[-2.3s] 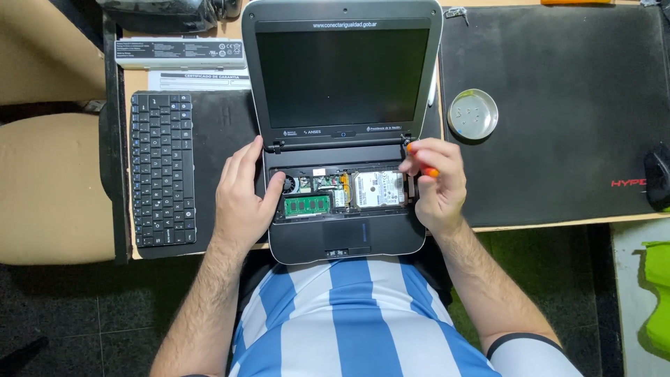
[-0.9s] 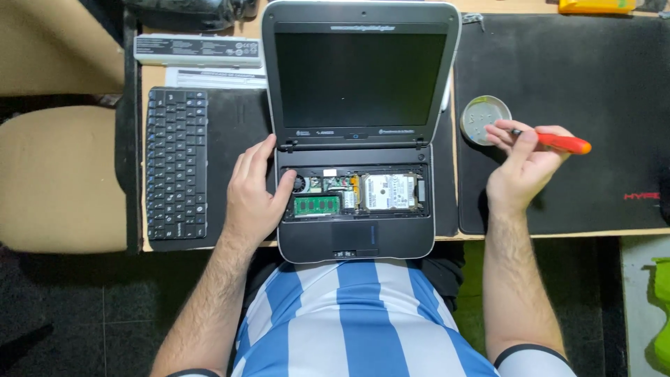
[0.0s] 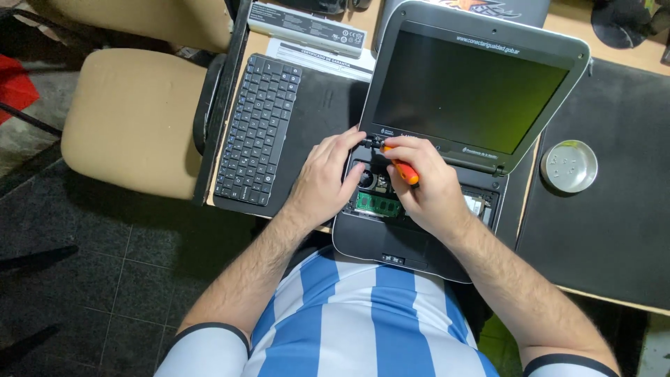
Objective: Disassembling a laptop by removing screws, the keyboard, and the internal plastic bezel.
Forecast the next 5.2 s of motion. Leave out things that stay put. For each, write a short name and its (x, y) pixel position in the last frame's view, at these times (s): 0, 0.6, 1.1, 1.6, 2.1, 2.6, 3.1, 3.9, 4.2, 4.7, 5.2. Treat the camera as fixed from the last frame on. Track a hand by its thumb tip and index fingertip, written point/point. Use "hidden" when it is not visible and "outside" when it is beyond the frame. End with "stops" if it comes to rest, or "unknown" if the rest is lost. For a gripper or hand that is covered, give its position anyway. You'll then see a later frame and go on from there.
orange-red screwdriver: (401, 167) (397, 189) (391, 194) (387, 194) (378, 197) stops
left hand: (360, 165)/(366, 134) (358, 165)/(354, 131) (359, 166)/(354, 130) (358, 166)/(354, 131) (358, 166)/(353, 131) (358, 166)/(353, 130) (358, 166)/(353, 130) (359, 166)/(354, 131) (359, 166)/(354, 130) (357, 160)/(356, 133) (360, 159)/(358, 135)
right hand: (392, 167)/(385, 153) (392, 192)/(384, 175) (385, 196)/(377, 179) (380, 198)/(373, 180) (363, 221)/(365, 190) (362, 228)/(365, 198) (365, 232)/(379, 206) (371, 228)/(380, 205) (377, 219)/(363, 202) (369, 223)/(377, 206) (368, 220)/(366, 201)

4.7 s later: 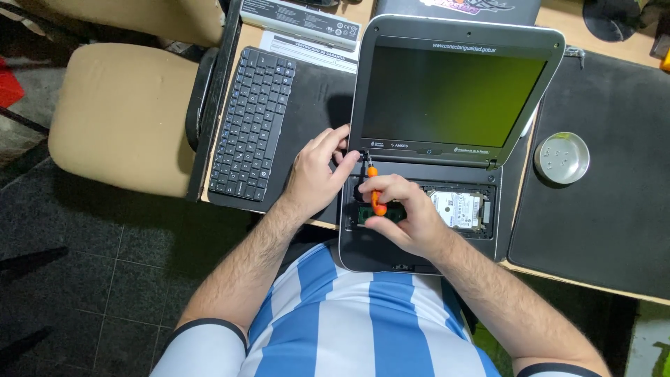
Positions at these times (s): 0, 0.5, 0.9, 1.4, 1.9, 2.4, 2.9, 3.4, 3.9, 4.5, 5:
orange-red screwdriver: (376, 190) (374, 188) (373, 187) (372, 189) (385, 196) (378, 190) (381, 189) (379, 190) (398, 190) (589, 192) (652, 188)
right hand: (366, 217)/(374, 200) (365, 214)/(363, 195) (368, 214)/(363, 194) (365, 216)/(363, 195) (380, 223)/(374, 201) (378, 215)/(368, 195) (378, 215)/(369, 196) (378, 216)/(368, 196) (407, 214)/(392, 192) (582, 182)/(590, 180) (648, 174)/(637, 177)

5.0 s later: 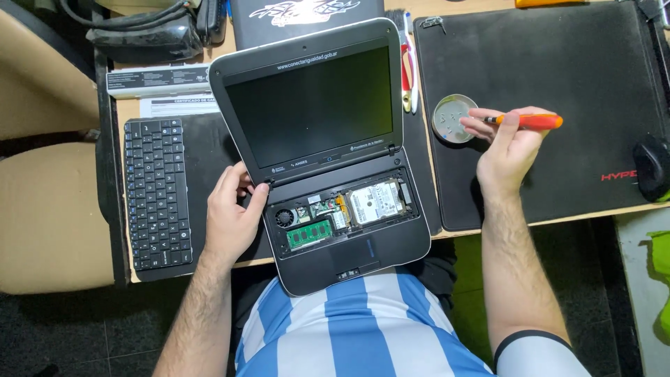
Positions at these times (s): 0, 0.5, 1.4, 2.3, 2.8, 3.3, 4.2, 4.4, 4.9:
open gray laptop: (332, 165) (331, 167) (349, 267) (344, 267) stops
orange-red screwdriver: (527, 121) (431, 131) (438, 198) (425, 170) (429, 136) (422, 138) (419, 146) (418, 140) (422, 145)
left hand: (261, 186)/(259, 167) (249, 169)/(258, 172) (272, 260)/(274, 234) (264, 217)/(258, 189) (269, 195)/(271, 179) (267, 198)/(271, 179) (285, 200)/(273, 177) (284, 199)/(274, 176) (272, 201)/(271, 178)
right hand: (516, 112)/(513, 116) (406, 141)/(421, 145) (411, 216)/(432, 212) (417, 171)/(415, 179) (418, 133)/(427, 119) (410, 138)/(417, 120) (428, 140)/(434, 132) (447, 126)/(422, 119) (431, 139)/(433, 128)

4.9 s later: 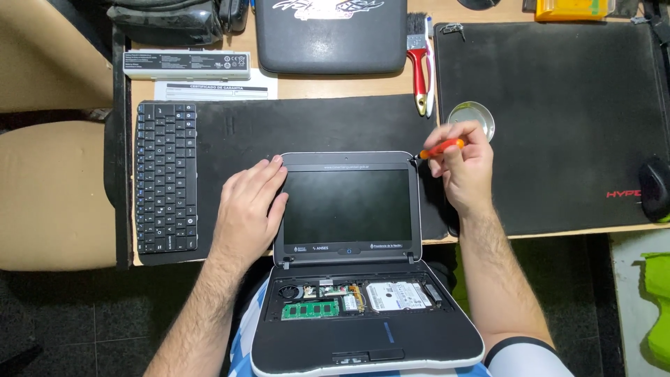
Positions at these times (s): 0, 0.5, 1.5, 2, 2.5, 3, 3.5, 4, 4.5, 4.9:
orange-red screwdriver: (440, 149) (438, 142) (437, 142) (449, 140) (530, 128) (541, 129) (367, 149) (293, 128) stops
left hand: (286, 194)/(286, 171) (285, 193)/(287, 170) (285, 192)/(285, 170) (285, 192)/(286, 170) (279, 189)/(285, 171) (280, 191)/(285, 171) (277, 187)/(280, 172) (274, 190)/(280, 173) (273, 189)/(273, 170) (265, 180)/(252, 145)
right hand: (451, 143)/(451, 133) (463, 134)/(438, 122) (455, 135)/(438, 128) (442, 136)/(440, 123) (506, 124)/(505, 125) (521, 121)/(525, 123) (352, 161)/(346, 155) (289, 142)/(290, 98) (286, 145)/(285, 103) (287, 145)/(287, 103)

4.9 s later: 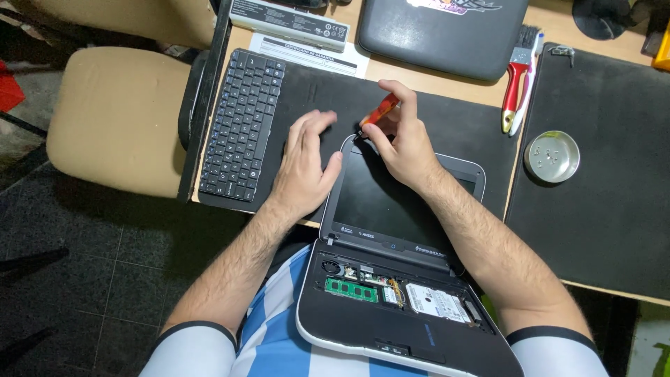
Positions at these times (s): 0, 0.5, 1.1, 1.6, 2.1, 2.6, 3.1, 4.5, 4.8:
orange-red screwdriver: (378, 112) (377, 114) (368, 117) (361, 117) (368, 121) (358, 121) (361, 119) (364, 115) (379, 109)
left hand: (334, 152)/(333, 115) (344, 159)/(346, 150) (342, 159)/(347, 141) (338, 159)/(333, 128) (345, 159)/(349, 148) stops
right hand: (368, 124)/(383, 83) (367, 121)/(375, 88) (356, 123)/(371, 102) (363, 115)/(347, 92) (361, 119)/(367, 103) (362, 109)/(350, 115) (373, 100)/(351, 92) (368, 111)/(354, 95) (383, 103)/(370, 93)

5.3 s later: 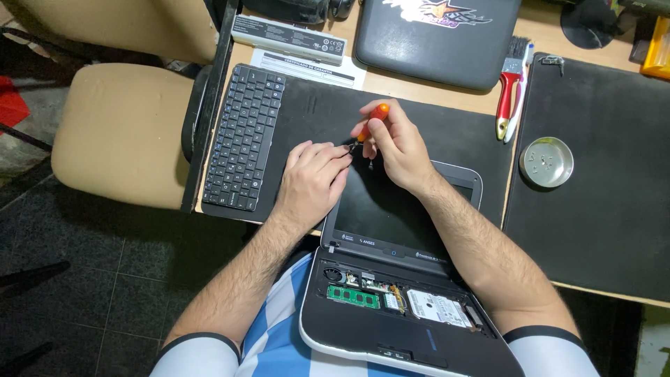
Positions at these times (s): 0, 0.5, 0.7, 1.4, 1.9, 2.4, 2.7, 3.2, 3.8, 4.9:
orange-red screwdriver: (372, 124) (416, 133) (501, 148) (613, 178) (527, 166) (527, 166) (524, 166) (513, 163) (504, 158) (453, 125)
right hand: (375, 118)/(363, 112) (429, 126)/(414, 119) (478, 152)/(493, 136) (589, 164)/(589, 171) (502, 165)/(517, 157) (503, 164)/(556, 145) (501, 165)/(563, 141) (485, 167)/(543, 140) (484, 167)/(525, 131) (425, 153)/(465, 90)

